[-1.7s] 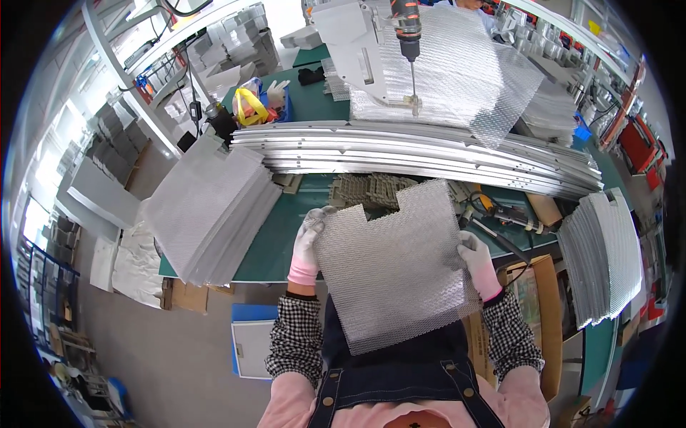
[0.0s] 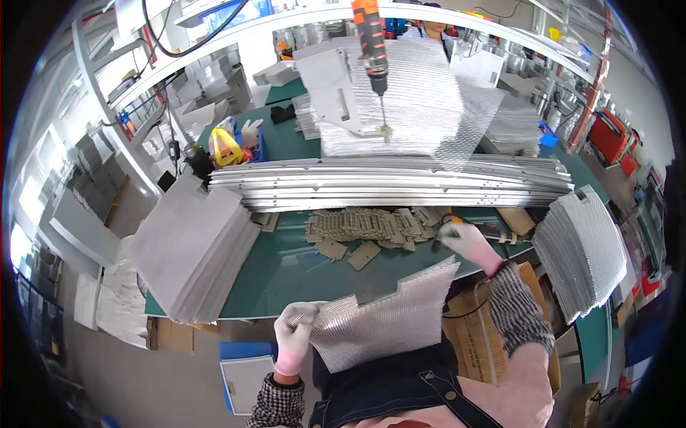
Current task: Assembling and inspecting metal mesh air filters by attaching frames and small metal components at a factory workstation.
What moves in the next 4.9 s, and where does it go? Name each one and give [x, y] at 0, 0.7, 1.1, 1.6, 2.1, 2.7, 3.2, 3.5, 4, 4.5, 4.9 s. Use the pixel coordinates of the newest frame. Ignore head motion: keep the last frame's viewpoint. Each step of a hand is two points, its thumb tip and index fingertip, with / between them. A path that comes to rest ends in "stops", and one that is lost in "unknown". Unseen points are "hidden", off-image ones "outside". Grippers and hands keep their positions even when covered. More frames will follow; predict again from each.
notched metal mesh sheet: [384, 321] [390, 322] [387, 314] [380, 311] [380, 311] [386, 313] [377, 316] [377, 318] [385, 318] [374, 301] [383, 298]
small olive metal plate: hidden [447, 216] [451, 200] [371, 236] [372, 253] [381, 246] [377, 253] [382, 259] [387, 270] [367, 256] [381, 248]
left hand: [314, 312]/[316, 310] [319, 302]/[323, 299] [319, 292]/[323, 286] [316, 266]/[319, 256] [343, 257]/[334, 234] [371, 266]/[356, 255] [351, 260]/[355, 244] [354, 261]/[358, 256] [374, 283]/[374, 266] [309, 266]/[308, 258] [325, 250]/[327, 243]
right hand: [442, 240]/[443, 238] [452, 214]/[451, 219] [459, 202]/[457, 197] [382, 234]/[384, 232] [382, 245]/[381, 241] [394, 245]/[394, 240] [405, 256]/[389, 238] [405, 257]/[398, 246] [398, 266]/[399, 258] [444, 201]/[444, 191] [492, 178]/[484, 163]

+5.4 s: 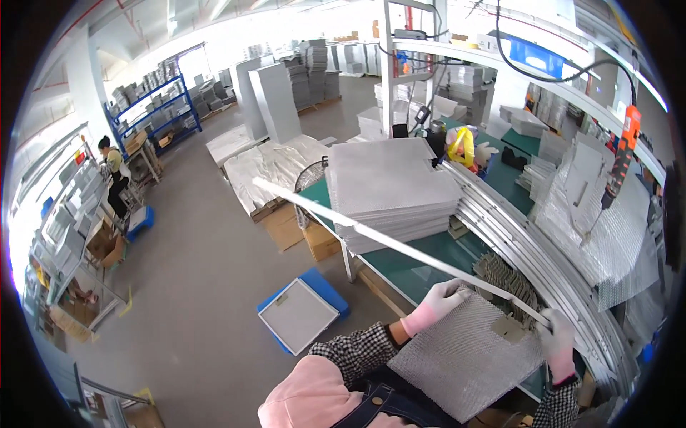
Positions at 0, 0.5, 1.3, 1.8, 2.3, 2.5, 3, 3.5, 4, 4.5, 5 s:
small olive metal plate: [509, 328] [505, 334] [496, 343] [493, 346] [494, 345] [494, 348] [492, 343] [490, 332] [487, 329] [474, 315] [475, 317]
aluminium frame strip: [450, 270] [454, 293] [456, 308] [463, 315] [475, 321] [475, 326] [476, 320] [480, 313] [474, 309] [478, 303] [477, 303]
left hand: [467, 291]/[470, 289] [457, 300]/[457, 304] [455, 316]/[457, 313] [453, 315]/[453, 308] [440, 318]/[440, 306] [438, 321]/[437, 310] [437, 310]/[435, 295] [439, 297]/[434, 283] [414, 297]/[420, 285] [444, 296]/[439, 290] [444, 295]/[441, 289]
right hand: [539, 326]/[543, 320] [493, 320]/[500, 314] [494, 329]/[500, 320] [486, 339]/[493, 335] [516, 349]/[518, 343] [515, 355]/[516, 349] [534, 363]/[537, 358] [539, 356]/[541, 353] [526, 358]/[536, 354] [529, 334]/[531, 333] [530, 341]/[529, 341]

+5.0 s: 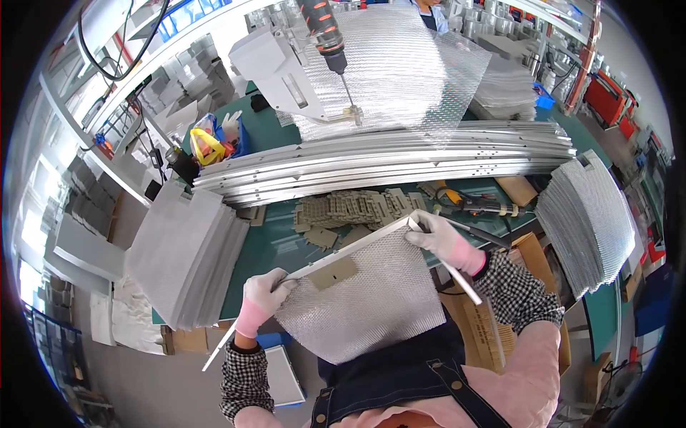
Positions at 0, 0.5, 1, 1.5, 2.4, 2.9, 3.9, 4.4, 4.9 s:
notched metal mesh sheet: [362, 297] [360, 295] [370, 291] [395, 277] [296, 270] [173, 217] [322, 286] [344, 326] [334, 336]
small olive metal plate: [333, 273] [329, 272] [355, 244] [405, 221] [281, 201] [84, 140] [291, 331] [281, 358] [277, 372]
aluminium frame strip: [322, 262] [316, 263] [325, 239] [378, 209] [249, 199] [59, 161] [271, 315] [268, 361] [261, 370]
left hand: [293, 284]/[288, 281] [290, 281]/[284, 278] [279, 268]/[285, 266] [331, 318]/[333, 316] [270, 357]/[262, 352] [204, 335]/[191, 327] outside/[223, 349] [300, 277]/[297, 249] [307, 288]/[308, 274]
right hand: [405, 238]/[406, 234] [413, 286]/[407, 269] [438, 275]/[434, 271] [466, 280]/[460, 277] [384, 265]/[377, 253] [269, 152]/[268, 147] [378, 231]/[367, 230] [351, 261]/[351, 252] [321, 273]/[336, 264]

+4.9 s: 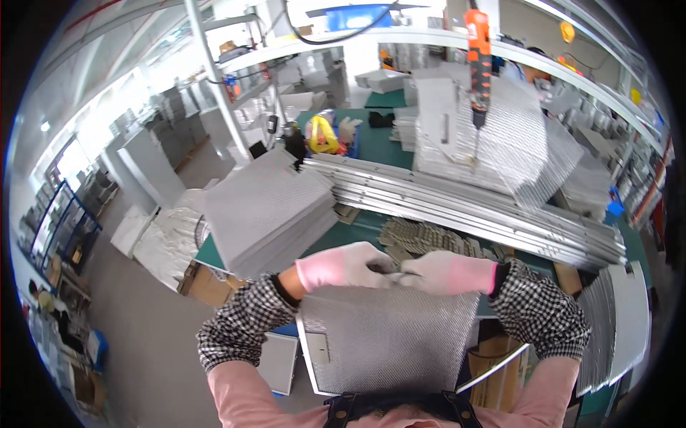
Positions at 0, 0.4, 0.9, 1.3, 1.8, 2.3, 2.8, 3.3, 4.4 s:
notched metal mesh sheet: [386, 337] [389, 331] [391, 339] [397, 338] [404, 339] [391, 335] [371, 333] [422, 282] [428, 263]
small olive metal plate: [318, 348] [319, 346] [315, 345] [321, 349] [318, 352] [315, 356] [311, 360] [387, 342] [421, 292]
aluminium frame strip: [303, 340] [306, 345] [305, 356] [303, 281] [305, 285] [305, 294] [302, 361] [371, 342] [409, 293]
left hand: [390, 286]/[391, 277] [392, 279]/[390, 271] [440, 285]/[437, 278] [464, 283]/[453, 277] [459, 292]/[480, 261] [440, 276]/[443, 259] [375, 268]/[365, 272] [355, 210]/[352, 216] [333, 227]/[336, 234]
right hand: [403, 280]/[414, 279] [464, 280]/[469, 275] [459, 277]/[470, 272] [476, 287]/[476, 277] [472, 288]/[473, 297] [450, 287]/[446, 291] [436, 392]/[439, 386] [515, 295]/[517, 282] [520, 257]/[516, 261]

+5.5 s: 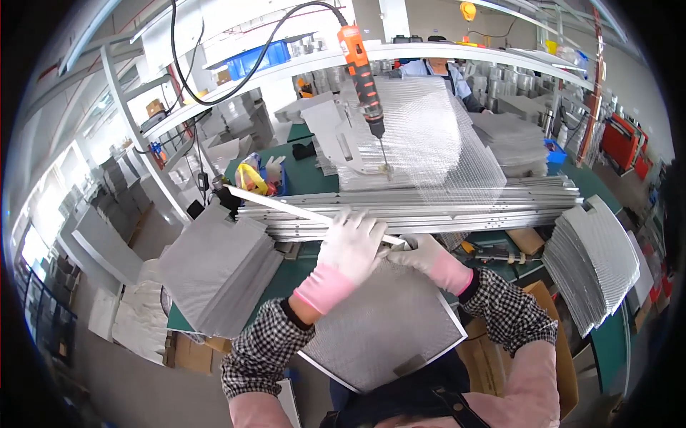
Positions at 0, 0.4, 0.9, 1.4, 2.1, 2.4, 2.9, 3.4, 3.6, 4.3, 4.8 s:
notched metal mesh sheet: [384, 319] [385, 324] [398, 323] [407, 326] [404, 330] [407, 330] [400, 330] [395, 326] [397, 326] [395, 326] [394, 332]
left hand: [374, 257]/[375, 230] [385, 276]/[378, 264] [376, 294]/[369, 282] [373, 301]/[366, 293] [371, 303]/[364, 282] [380, 304]/[348, 266] [345, 303]/[340, 286] [329, 296]/[331, 287] [329, 296]/[331, 286] [332, 300]/[328, 291] [331, 304]/[334, 305]
right hand: [391, 256]/[391, 255] [395, 271]/[392, 259] [437, 275]/[443, 270] [425, 290]/[427, 281] [402, 301]/[402, 291] [407, 302]/[397, 293] [392, 299]/[369, 291] [368, 296]/[368, 281] [400, 278]/[400, 267] [362, 299]/[370, 284] [349, 309]/[345, 294]

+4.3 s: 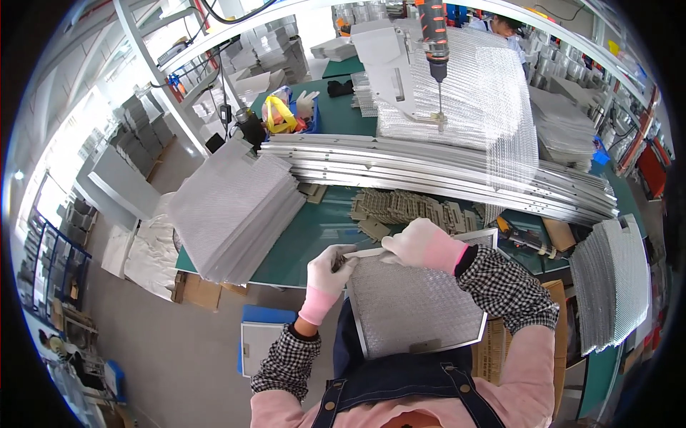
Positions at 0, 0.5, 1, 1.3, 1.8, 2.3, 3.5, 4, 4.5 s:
notched metal mesh sheet: [416, 300] [415, 306] [417, 310] [423, 311] [350, 221] [319, 218] [314, 212] [305, 216] [311, 217]
small olive metal plate: [426, 346] [423, 347] [423, 349] [424, 350] [351, 301] [265, 230] [259, 223] [255, 221] [264, 220]
aluminium frame strip: [439, 349] [439, 348] [439, 351] [440, 353] [223, 212] [245, 220] [240, 212] [236, 211] [246, 210]
small hammer with black handle: hidden [517, 271] [517, 271] [504, 256] [490, 240] [478, 241] [457, 174] [480, 247] [495, 263]
left hand: [354, 259]/[351, 248] [353, 264]/[355, 264] [355, 266]/[358, 262] [362, 263]/[369, 263] [411, 184]/[403, 175] [427, 186]/[396, 163] [420, 184]/[395, 175] [403, 200]/[382, 193] [424, 209]/[408, 201]
right hand: [386, 263]/[398, 247] [371, 273]/[370, 256] [377, 271]/[368, 250] [387, 294]/[376, 252] [489, 253]/[493, 248] [487, 220]/[478, 224] [442, 174]/[439, 157] [473, 247]/[469, 240] outside

